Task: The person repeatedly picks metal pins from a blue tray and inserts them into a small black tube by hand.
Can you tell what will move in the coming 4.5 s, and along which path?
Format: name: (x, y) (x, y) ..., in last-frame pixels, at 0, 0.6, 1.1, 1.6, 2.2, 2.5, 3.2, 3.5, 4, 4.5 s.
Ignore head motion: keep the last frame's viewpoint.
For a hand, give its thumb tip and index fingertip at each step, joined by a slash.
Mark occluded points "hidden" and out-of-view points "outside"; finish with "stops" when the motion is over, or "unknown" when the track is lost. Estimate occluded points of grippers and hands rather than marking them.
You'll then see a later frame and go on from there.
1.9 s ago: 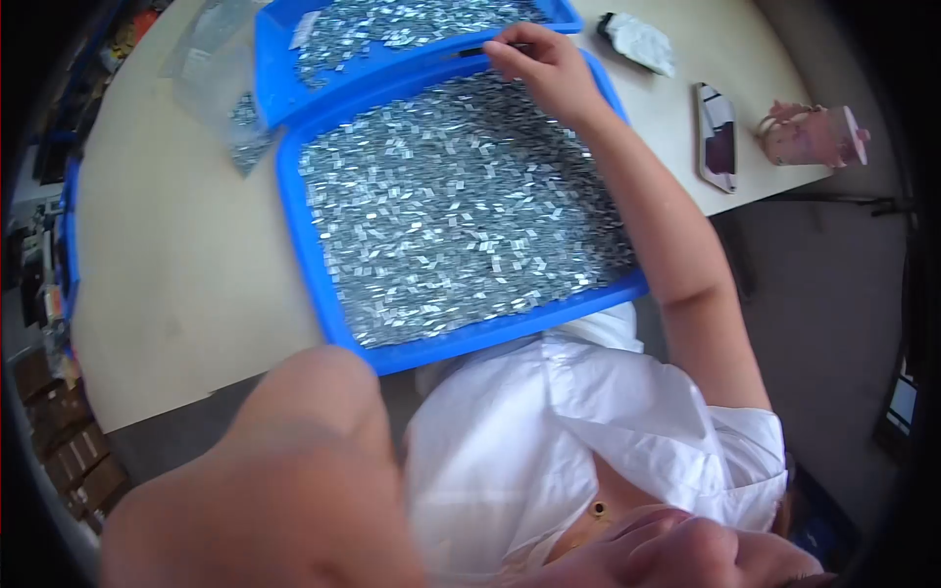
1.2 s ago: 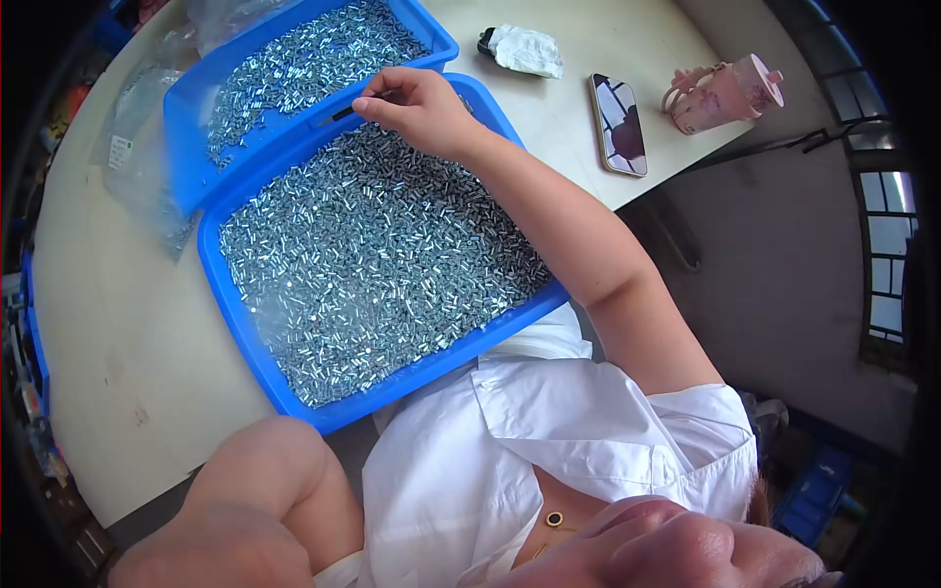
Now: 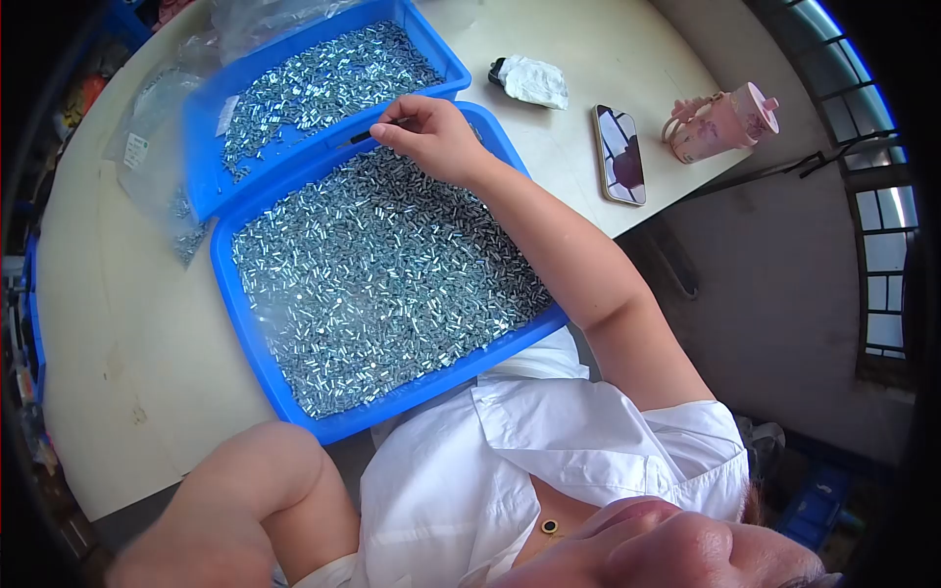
small black tube: (369, 134) (369, 132) (369, 134) (365, 140) (360, 147) (361, 144) (360, 144) (358, 141) (362, 149) (358, 149)

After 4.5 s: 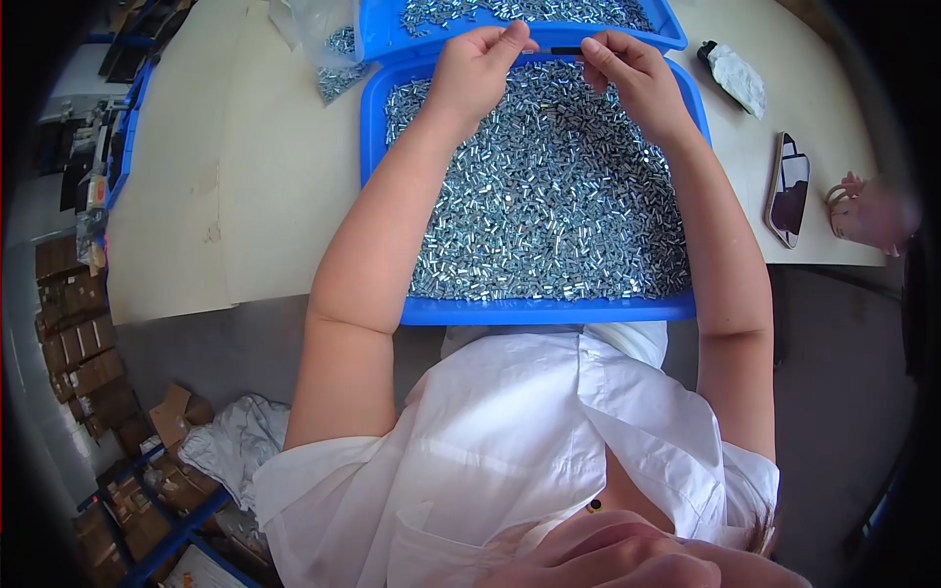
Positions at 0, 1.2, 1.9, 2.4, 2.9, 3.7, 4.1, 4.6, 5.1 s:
left hand: (539, 48)/(534, 53) outside outside/(476, 12) (533, 61)/(533, 63) (520, 53)/(526, 74) (538, 69)/(538, 65) (533, 68)/(532, 59) (530, 62)/(529, 56) (527, 61)/(525, 56)

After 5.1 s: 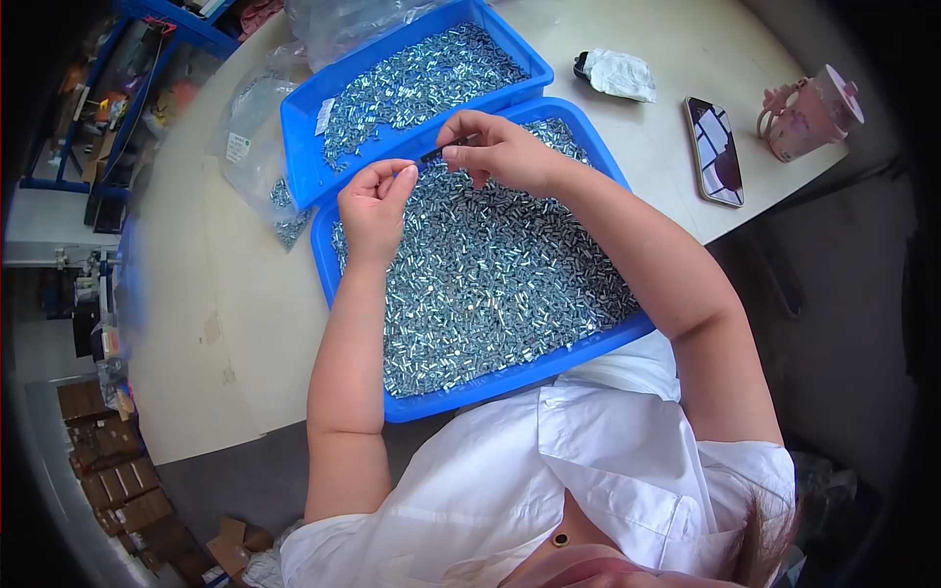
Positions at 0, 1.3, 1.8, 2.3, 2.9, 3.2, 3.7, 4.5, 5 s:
left hand: (414, 171)/(411, 167) (427, 176)/(421, 172) (425, 171)/(427, 174) (424, 174)/(418, 176) (426, 177)/(417, 179) (425, 176)/(415, 178) (410, 168)/(413, 177) (429, 183)/(419, 177) (432, 186)/(420, 181)
right hand: (443, 139)/(454, 159) (441, 145)/(455, 162) (446, 155)/(453, 157) (445, 159)/(451, 159) (445, 158)/(449, 156) (445, 154)/(450, 153) (446, 150)/(453, 150) (443, 163)/(447, 160) (442, 174)/(446, 164)

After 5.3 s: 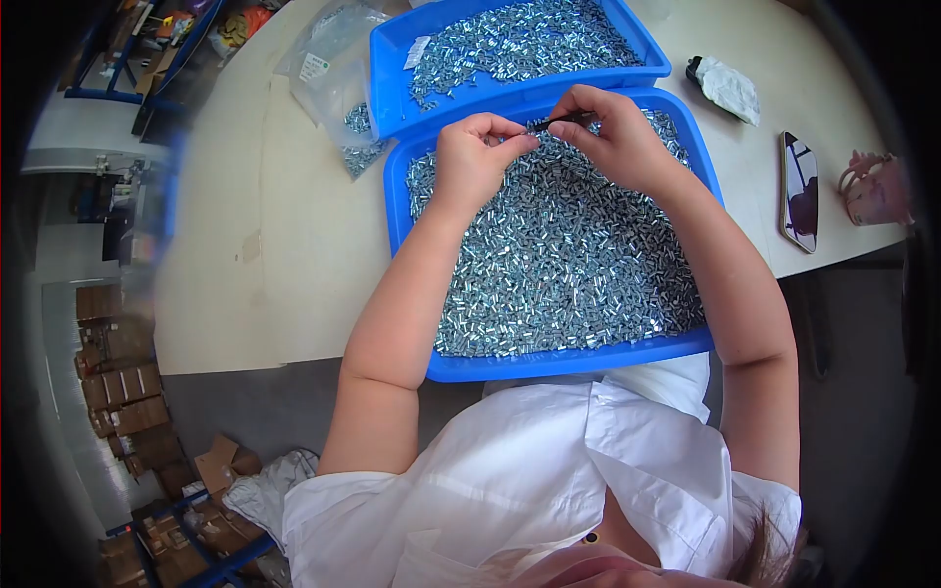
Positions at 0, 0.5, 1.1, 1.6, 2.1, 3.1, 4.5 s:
left hand: (536, 142)/(524, 134) (537, 147)/(524, 139) (527, 124)/(522, 125) (522, 119)/(517, 121) (530, 124)/(522, 121) stops
right hand: (555, 130)/(560, 122) (551, 118)/(566, 137) (560, 96)/(571, 131) (557, 98)/(559, 124) (562, 100)/(569, 124) (556, 123)/(562, 128) (557, 137)/(557, 122)

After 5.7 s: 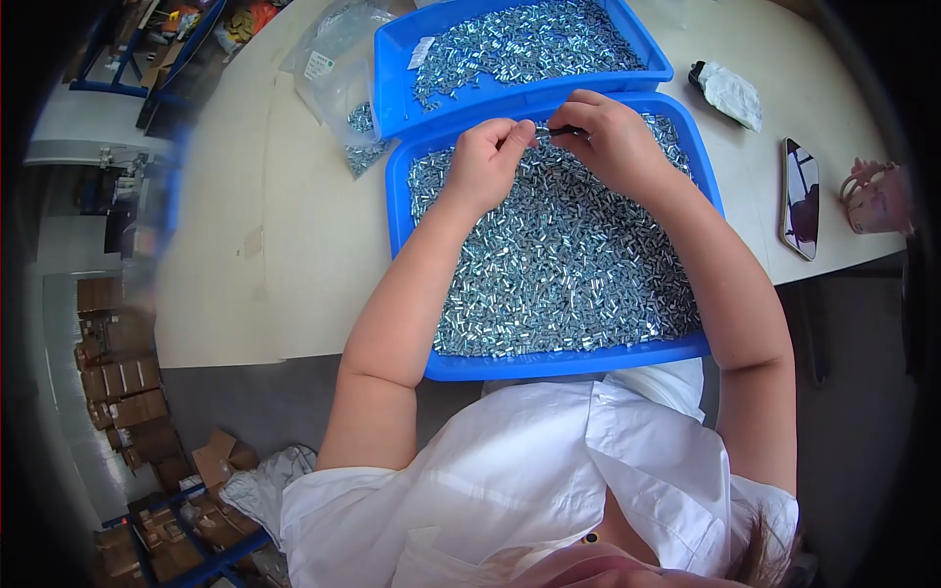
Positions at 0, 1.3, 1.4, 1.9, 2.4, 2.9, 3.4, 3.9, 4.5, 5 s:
small black tube: (563, 131) (553, 108) (553, 108) (556, 114) (555, 114) (560, 115) (562, 106) (560, 107) (549, 115) (548, 117)
small bunch of silver metal pins: (532, 134) (514, 125) (513, 126) (516, 128) (520, 127) (523, 129) (481, 136) (497, 137) (502, 137) (514, 127)
left hand: (541, 142)/(532, 138) (532, 134)/(520, 124) (531, 133)/(519, 123) (533, 136)/(523, 126) (533, 137)/(520, 127) (533, 132)/(522, 131) (472, 119)/(485, 103) (477, 112)/(499, 110) (497, 116)/(506, 113) (508, 120)/(514, 116)
right hand: (562, 139)/(560, 127) (567, 106)/(560, 97) (566, 106)/(558, 96) (567, 102)/(571, 105) (565, 113)/(567, 112) (568, 111)/(573, 118) (570, 105)/(571, 100) (568, 106)/(569, 99) (558, 120)/(558, 106) (558, 122)/(557, 110)

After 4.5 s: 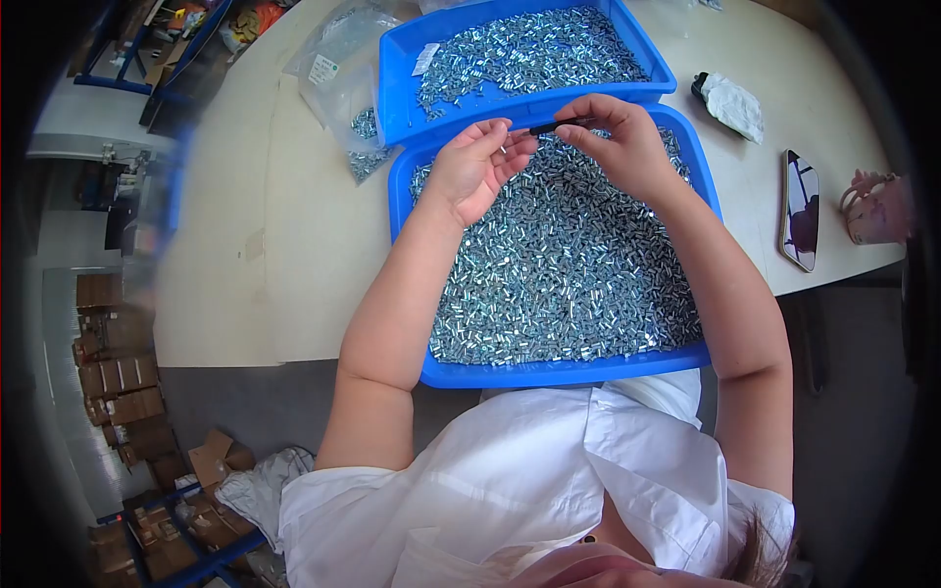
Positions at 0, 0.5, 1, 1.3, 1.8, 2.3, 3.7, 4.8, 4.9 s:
small black tube: (553, 126) (551, 129) (561, 127) (566, 126) (575, 124) (576, 135) (567, 129) stops
small bunch of silver metal pins: (506, 147) (518, 138) hidden hidden hidden hidden (532, 139) stops
left hand: (501, 126)/(510, 123) (511, 131)/(518, 126) (520, 135)/(519, 122) (526, 136)/(522, 120) (518, 129)/(526, 150) (534, 140)/(535, 145) (540, 147)/(538, 134) (535, 141)/(533, 131) (534, 142)/(532, 131)
right hand: (562, 132)/(561, 118) (561, 134)/(561, 121) (560, 129)/(571, 139) (560, 123)/(575, 145) (561, 124)/(572, 138) (563, 137)/(566, 132) (569, 119)/(581, 133) (569, 111)/(571, 139) (568, 118)/(571, 137)

